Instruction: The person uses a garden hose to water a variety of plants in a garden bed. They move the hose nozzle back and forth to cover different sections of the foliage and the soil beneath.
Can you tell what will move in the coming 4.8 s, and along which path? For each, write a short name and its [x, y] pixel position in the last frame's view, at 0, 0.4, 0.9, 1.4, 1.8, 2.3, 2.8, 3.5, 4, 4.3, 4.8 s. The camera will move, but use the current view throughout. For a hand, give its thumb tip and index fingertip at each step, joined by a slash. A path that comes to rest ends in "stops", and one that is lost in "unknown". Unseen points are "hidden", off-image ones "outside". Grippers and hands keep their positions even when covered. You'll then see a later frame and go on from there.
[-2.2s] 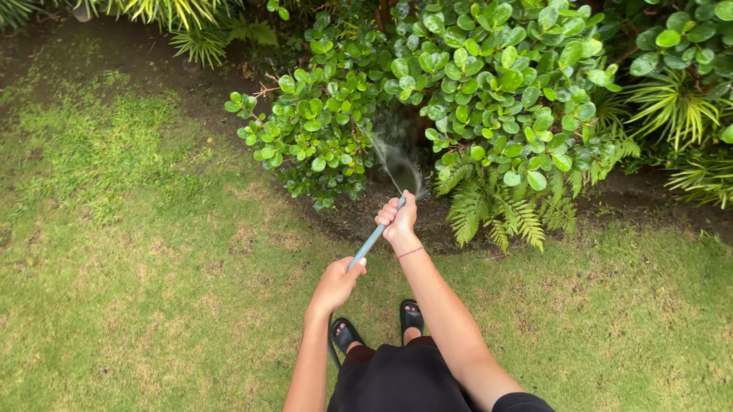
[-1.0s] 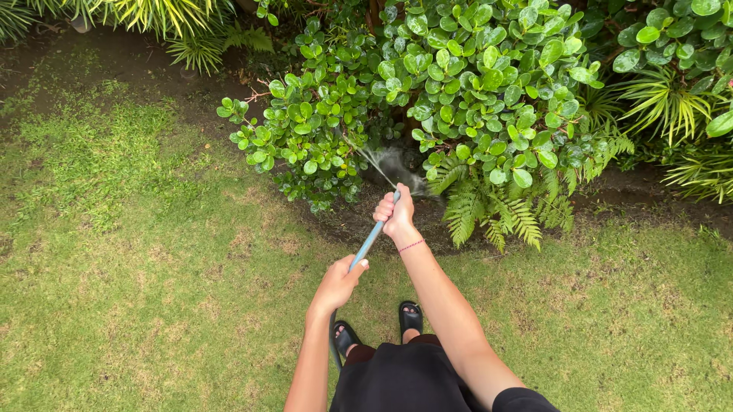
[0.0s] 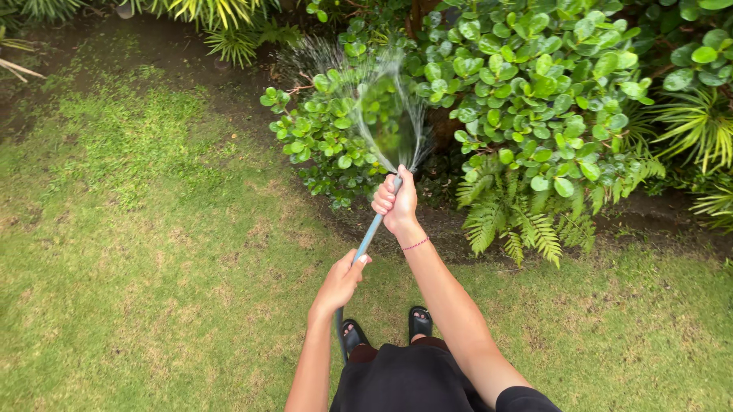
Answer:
blue garden hose: [369, 236] [342, 244] [321, 257] [303, 252] [314, 219] [337, 174] [363, 131] [357, 109] [329, 97] [316, 75] [313, 68]
left hand: [363, 256]/[368, 261] [336, 267]/[341, 272] [316, 279]/[322, 284] [300, 273]/[308, 277] [313, 239]/[320, 256] [335, 191]/[338, 213] [358, 149]/[358, 172] [353, 129]/[354, 154] [326, 118]/[328, 139] [313, 98]/[313, 119] [309, 89]/[307, 109]
right hand: [403, 166]/[394, 190] [369, 177]/[365, 200] [344, 193]/[342, 212] [324, 174]/[325, 201] [339, 140]/[333, 172] [360, 99]/[353, 128] [388, 56]/[380, 85] [385, 27]/[374, 60] [356, 27]/[345, 52] [349, 4]/[334, 30] [351, 2]/[336, 28]

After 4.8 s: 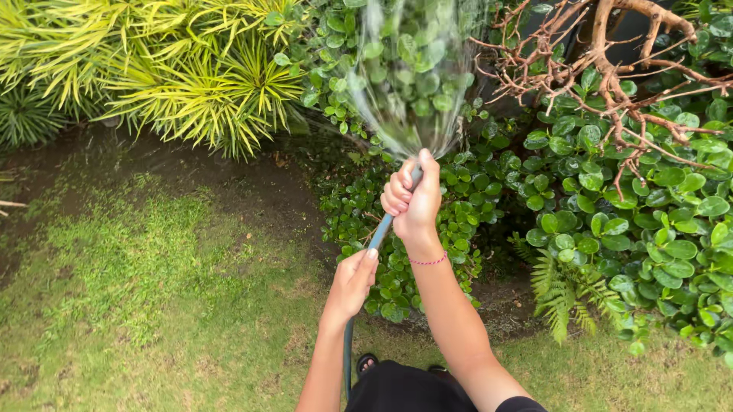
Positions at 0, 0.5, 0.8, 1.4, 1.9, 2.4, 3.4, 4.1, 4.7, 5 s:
blue garden hose: [379, 232] [364, 232] [363, 236] [380, 237] [392, 226] [396, 214] [402, 198] [393, 183] [385, 181] [378, 177]
left hand: [371, 251]/[371, 274] [357, 254]/[357, 276] [356, 255]/[357, 278] [373, 256]/[374, 278] [383, 247]/[386, 269] [388, 235]/[391, 257] [395, 221]/[396, 244] [387, 203]/[388, 226] [382, 203]/[380, 224] [374, 199]/[373, 219]
right hand: [430, 151]/[412, 186] [400, 151]/[392, 183] [404, 153]/[390, 187] [426, 155]/[410, 192] [442, 143]/[425, 179] [437, 122]/[425, 161] [440, 99]/[428, 143] [441, 93]/[424, 132] [425, 94]/[411, 133] [431, 96]/[410, 130]

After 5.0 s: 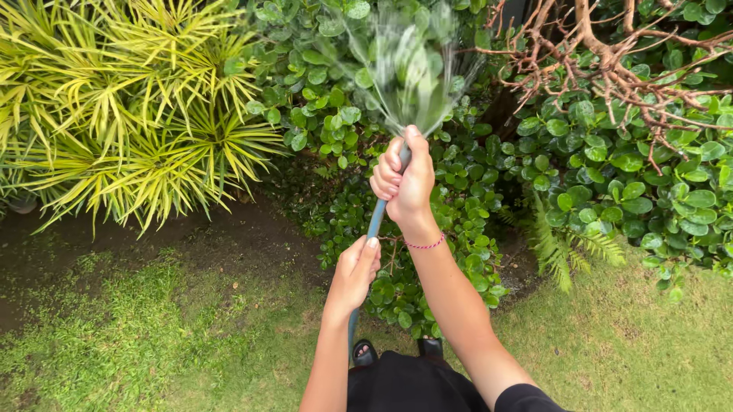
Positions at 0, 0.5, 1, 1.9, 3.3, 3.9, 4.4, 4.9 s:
blue garden hose: [376, 220] [362, 221] [360, 222] [379, 219] [392, 216] [376, 216] [365, 218] [365, 216]
left hand: [374, 240]/[376, 260] [362, 240]/[366, 262] [360, 241]/[365, 261] [376, 238]/[380, 257] [389, 237]/[390, 257] [378, 236]/[381, 255] [370, 237]/[373, 256] [370, 235]/[372, 254]
right hand: [417, 127]/[402, 167] [389, 128]/[380, 169] [390, 128]/[379, 169] [422, 130]/[405, 167] [431, 123]/[420, 164] [393, 120]/[390, 161] [378, 119]/[376, 162] [382, 118]/[379, 161]

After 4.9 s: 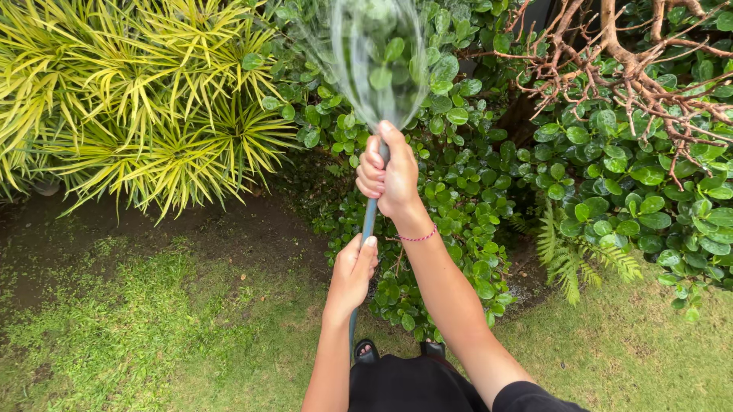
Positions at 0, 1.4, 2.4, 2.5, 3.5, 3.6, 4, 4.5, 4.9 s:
blue garden hose: [369, 219] [396, 221] [392, 221] [391, 221] [369, 225] [365, 227] [345, 236] [325, 235] [344, 238]
left hand: [373, 238]/[374, 257] [395, 239]/[392, 259] [394, 238]/[394, 256] [394, 239]/[394, 256] [373, 245]/[373, 262] [370, 247]/[370, 265] [350, 256]/[353, 274] [331, 259]/[338, 275] [348, 258]/[353, 274]
right hand: [389, 122]/[385, 165] [443, 134]/[426, 171] [418, 131]/[410, 171] [419, 132]/[410, 172] [390, 129]/[386, 171] [386, 132]/[382, 173] [360, 140]/[360, 179] [330, 143]/[336, 177] [362, 141]/[359, 184]

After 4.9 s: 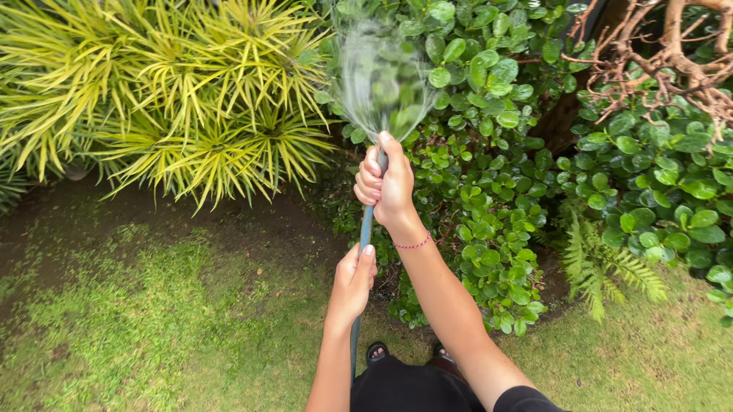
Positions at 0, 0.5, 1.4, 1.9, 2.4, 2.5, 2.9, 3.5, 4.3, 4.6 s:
blue garden hose: [366, 227] [392, 228] [431, 252] [443, 275] [466, 306] [467, 309] [469, 317] [447, 319] [390, 317] [372, 315]
left hand: [368, 247]/[372, 264] [393, 249]/[394, 265] [427, 275]/[423, 296] [438, 298]/[434, 318] [464, 330]/[451, 348] [467, 336]/[454, 353] [471, 344]/[462, 360] [451, 349]/[447, 361] [384, 340]/[384, 357] [368, 342]/[367, 354]
right hand: [389, 131]/[384, 173] [430, 139]/[418, 180] [470, 167]/[463, 203] [480, 192]/[473, 225] [516, 224]/[504, 257] [514, 227]/[504, 259] [508, 228]/[502, 262] [478, 232]/[475, 263] [428, 242]/[419, 270] [407, 246]/[401, 269]

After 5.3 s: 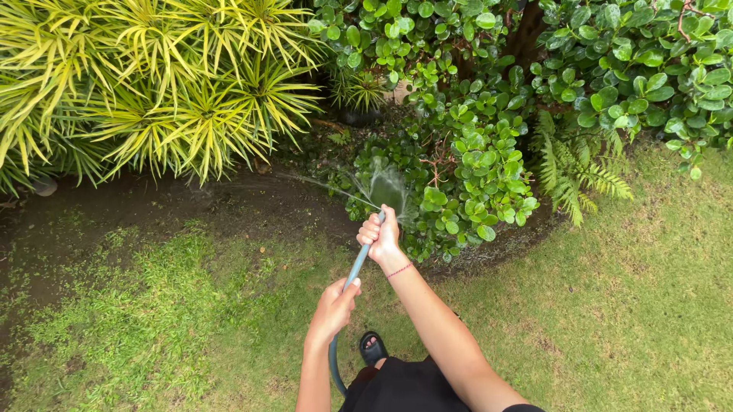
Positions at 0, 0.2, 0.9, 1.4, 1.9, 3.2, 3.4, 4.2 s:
blue garden hose: [357, 264] [358, 267] [359, 274] [389, 290] [431, 320] [466, 337] [468, 335] [407, 298]
left hand: [357, 281]/[357, 296] [357, 282]/[357, 298] [357, 291]/[356, 305] [388, 309]/[383, 324] [430, 341]/[421, 357] [466, 350]/[452, 368] [469, 349]/[455, 367] [406, 317]/[395, 337]
right hand: [384, 204]/[381, 224] [391, 206]/[385, 227] [395, 213]/[387, 234] [422, 232]/[416, 253] [472, 252]/[462, 278] [517, 256]/[505, 291] [517, 256]/[505, 291] [440, 230]/[434, 258]

